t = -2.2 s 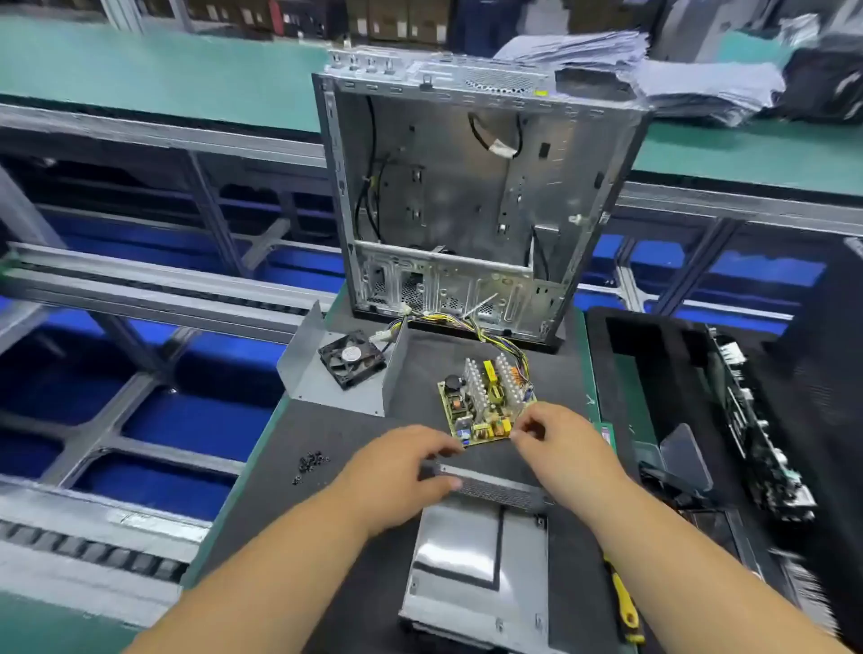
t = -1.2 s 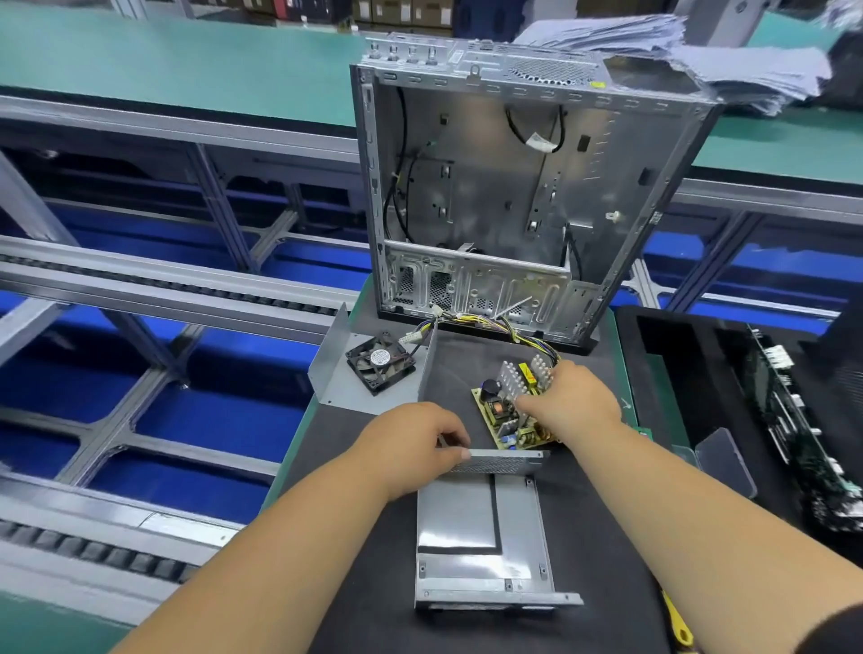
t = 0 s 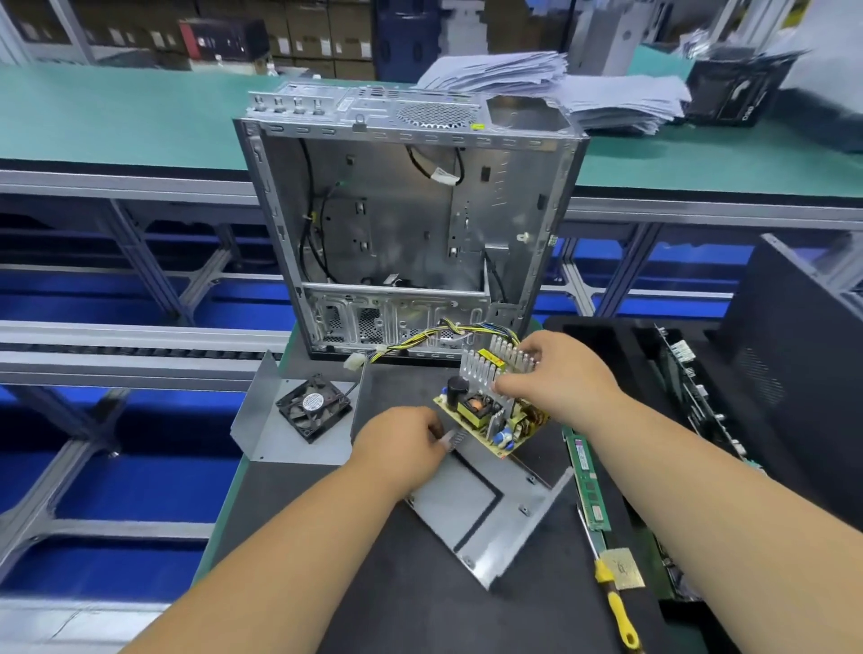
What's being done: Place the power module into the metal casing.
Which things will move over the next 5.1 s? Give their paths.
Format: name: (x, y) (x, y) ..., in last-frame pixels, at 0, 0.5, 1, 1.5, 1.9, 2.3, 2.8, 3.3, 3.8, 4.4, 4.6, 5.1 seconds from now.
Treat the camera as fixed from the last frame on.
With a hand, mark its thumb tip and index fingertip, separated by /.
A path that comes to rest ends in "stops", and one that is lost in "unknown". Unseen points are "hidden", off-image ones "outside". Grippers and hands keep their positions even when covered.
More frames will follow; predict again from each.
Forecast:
power module circuit board with cables: (491, 402) (497, 408) (504, 419) (515, 431) (518, 466) (533, 524) (506, 532) (508, 531) (499, 531) (499, 535) (497, 538) (497, 526)
metal power supply casing tray: (488, 506) (514, 551) (546, 591) stops
left hand: (447, 434)/(438, 433) (447, 518)/(439, 467) (423, 387)/(424, 392) (358, 277)/(394, 295) (376, 306)/(383, 307) (403, 369)/(407, 404) (415, 390)/(409, 386) (496, 543)/(496, 460) (490, 543)/(484, 480) (493, 546)/(482, 489) (489, 543)/(499, 481) (387, 489)/(396, 451)
right hand: (494, 378)/(516, 339) (493, 389)/(502, 351) (502, 404)/(497, 350) (518, 429)/(497, 369) (522, 460)/(493, 396) (526, 514)/(493, 444) (503, 525)/(470, 453) (502, 527)/(475, 454) (556, 481)/(543, 422) (526, 511)/(495, 446) (499, 559)/(486, 469) (502, 545)/(496, 477)

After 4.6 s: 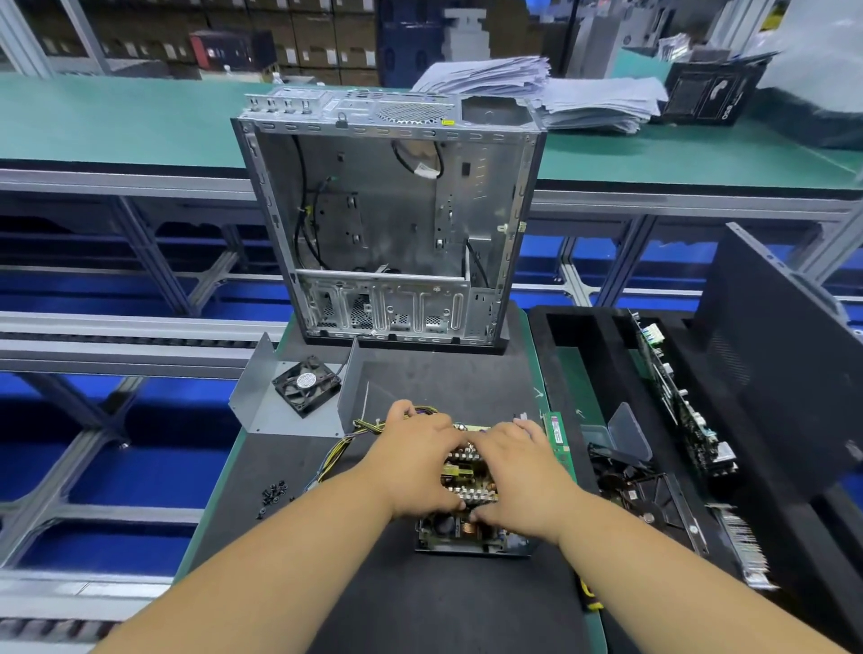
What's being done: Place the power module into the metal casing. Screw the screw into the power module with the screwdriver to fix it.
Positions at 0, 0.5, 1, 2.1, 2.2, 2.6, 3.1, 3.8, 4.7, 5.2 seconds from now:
power module circuit board with cables: (467, 494) (469, 486) (483, 485) (480, 487) (479, 488) (476, 487) (476, 489) (475, 509) stops
yellow and black screwdriver: (588, 593) (588, 593) (588, 593) (588, 593) (588, 593) (588, 593) (588, 593) (601, 558) (650, 488) (416, 467)
left hand: (459, 498)/(471, 445) (370, 454)/(380, 421) (397, 395)/(409, 392) (451, 413)/(455, 399) (457, 424)/(458, 406) (455, 426)/(453, 419) (448, 423)/(445, 416) (481, 448)/(486, 422) (517, 423)/(517, 412) (332, 425)/(337, 436)
right hand: (470, 515)/(461, 436) (472, 502)/(470, 444) (479, 495)/(484, 436) (471, 499)/(476, 437) (471, 500)/(476, 438) (472, 500)/(474, 440) (478, 498)/(476, 445) (567, 517)/(587, 505) (552, 443)/(540, 430) (389, 432)/(381, 441)

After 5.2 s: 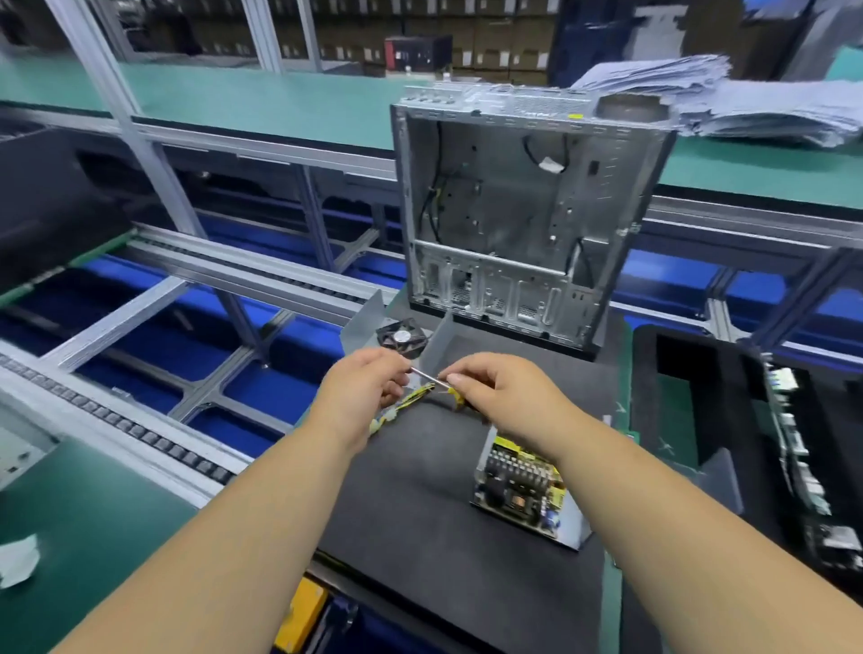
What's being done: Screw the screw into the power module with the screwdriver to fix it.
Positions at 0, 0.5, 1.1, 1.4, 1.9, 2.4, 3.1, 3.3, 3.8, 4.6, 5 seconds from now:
yellow and black screwdriver: (452, 391) (378, 330) (376, 334) (387, 339) (389, 349) (394, 326) (376, 337) (394, 350) (541, 394) (605, 482) (593, 500)
small black screw: hidden hidden hidden hidden hidden hidden (374, 366) (381, 377) (474, 407) (554, 511) (551, 529)
left hand: (406, 361)/(406, 369) (324, 367)/(321, 377) (332, 401)/(343, 404) (351, 399)/(355, 401) (359, 397)/(359, 403) (357, 360)/(360, 362) (375, 363)/(373, 364) (383, 372)/(381, 372) (471, 408)/(477, 408) (560, 454)/(565, 420) (557, 494)/(562, 436)
right hand: (447, 377)/(440, 383) (395, 309)/(401, 321) (400, 313)/(397, 323) (409, 321)/(406, 327) (415, 330)/(411, 336) (426, 307)/(420, 314) (411, 321)/(408, 327) (429, 338)/(424, 338) (575, 370)/(579, 384) (613, 461)/(627, 473) (599, 482)/(616, 493)

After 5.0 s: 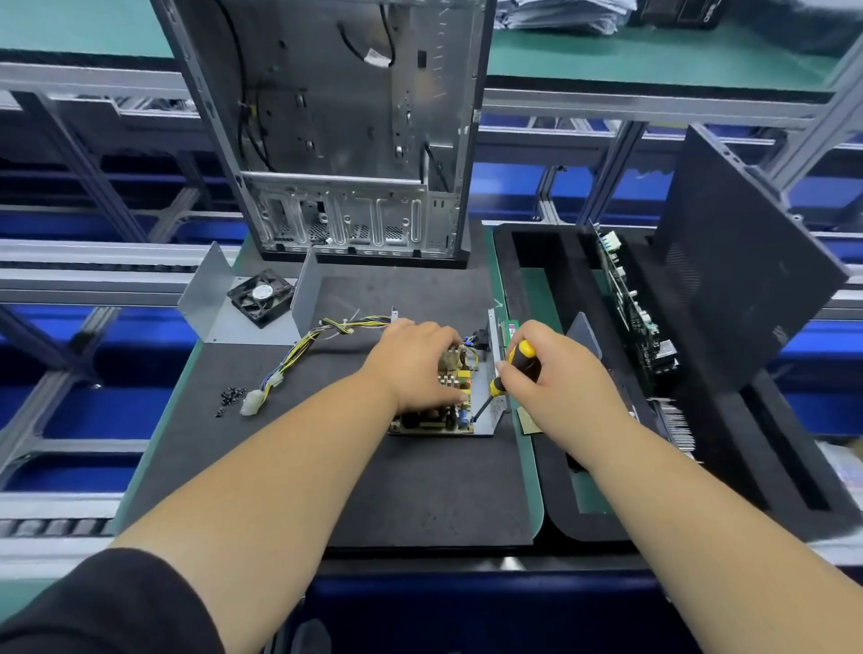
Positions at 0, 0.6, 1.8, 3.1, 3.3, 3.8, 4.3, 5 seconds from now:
yellow and black screwdriver: (502, 382) (496, 388) (488, 391) stops
right hand: (503, 364)/(519, 368) (494, 374)/(507, 374) (480, 381)/(494, 366) (503, 348)/(523, 367) (481, 366)/(491, 354) (491, 341)/(519, 368) (479, 369)/(497, 362) (486, 365)/(491, 356)

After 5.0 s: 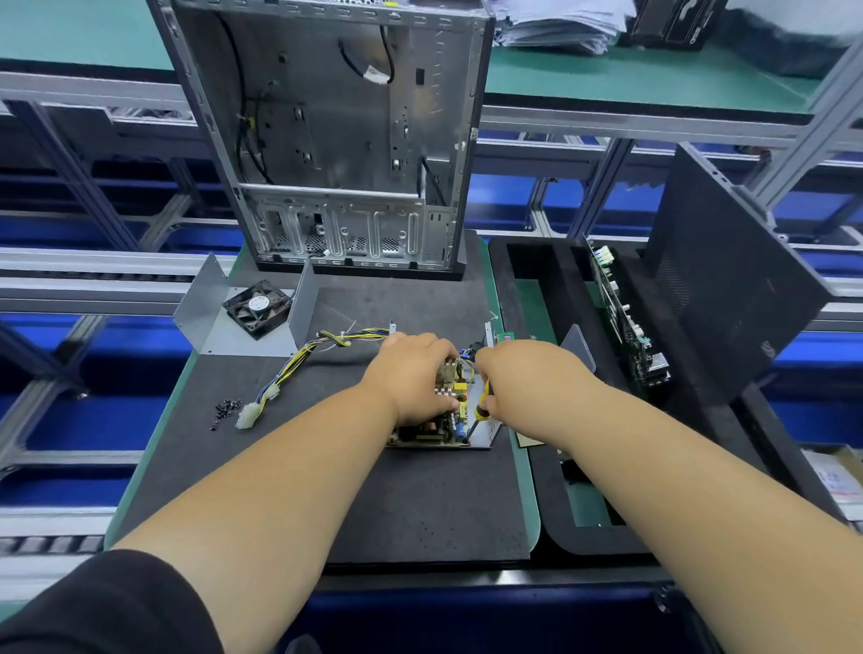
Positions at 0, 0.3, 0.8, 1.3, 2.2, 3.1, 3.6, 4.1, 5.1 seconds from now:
yellow and black screwdriver: (483, 407) (484, 418) (483, 409) (485, 398) (483, 406) (410, 310) (270, 324) (280, 334) (338, 320)
left hand: (458, 400)/(455, 354) (459, 399)/(455, 355) (458, 401)/(454, 354) (458, 400)/(454, 355) (459, 400)/(455, 353) (370, 345)/(376, 319) (195, 379)/(202, 374) (243, 390)/(235, 392) (291, 339)/(297, 335)
right hand: (484, 380)/(489, 371) (473, 367)/(511, 389) (475, 380)/(487, 369) (477, 387)/(485, 369) (476, 391)/(489, 383) (411, 308)/(427, 303) (272, 317)/(281, 314) (283, 327)/(291, 326) (354, 309)/(358, 313)

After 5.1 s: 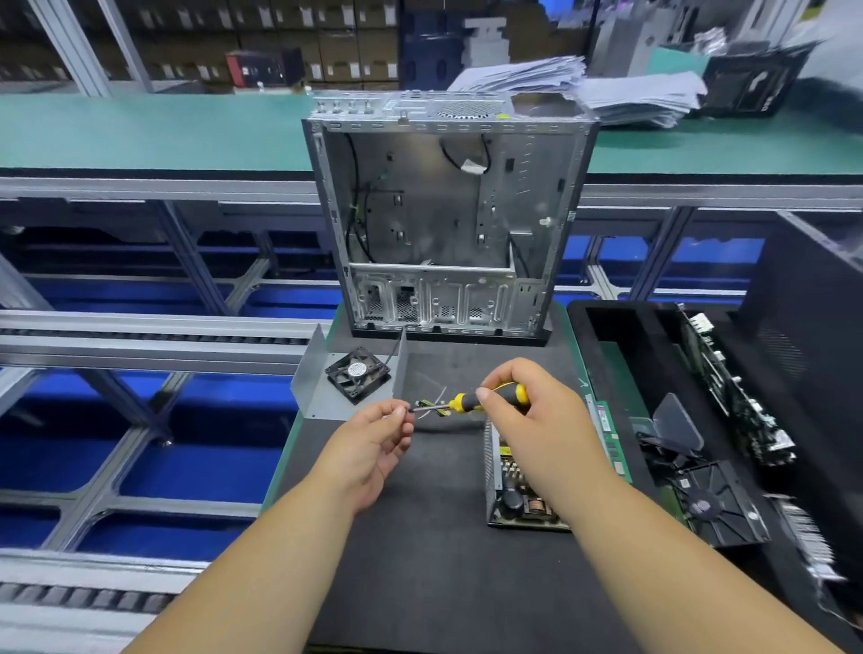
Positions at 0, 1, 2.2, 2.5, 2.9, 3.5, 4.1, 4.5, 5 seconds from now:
yellow and black screwdriver: (468, 402) (572, 429) (554, 485) (535, 487) (527, 491) (512, 494) (515, 495) (510, 498) (508, 505)
small black screw: (409, 410) (501, 434) (522, 518) (510, 522) (508, 525) hidden hidden hidden hidden
left hand: (403, 411)/(410, 408) (485, 433)/(496, 429) (470, 527)/(482, 476) (494, 527)/(485, 473) (495, 521)/(486, 474) stops
right hand: (484, 391)/(487, 396) (596, 412)/(603, 420) (550, 474)/(560, 474) (526, 475)/(538, 475) (519, 483)/(527, 476) (511, 482)/(519, 473) (518, 478)/(519, 462) (496, 475)/(512, 461) (497, 457)/(534, 463)

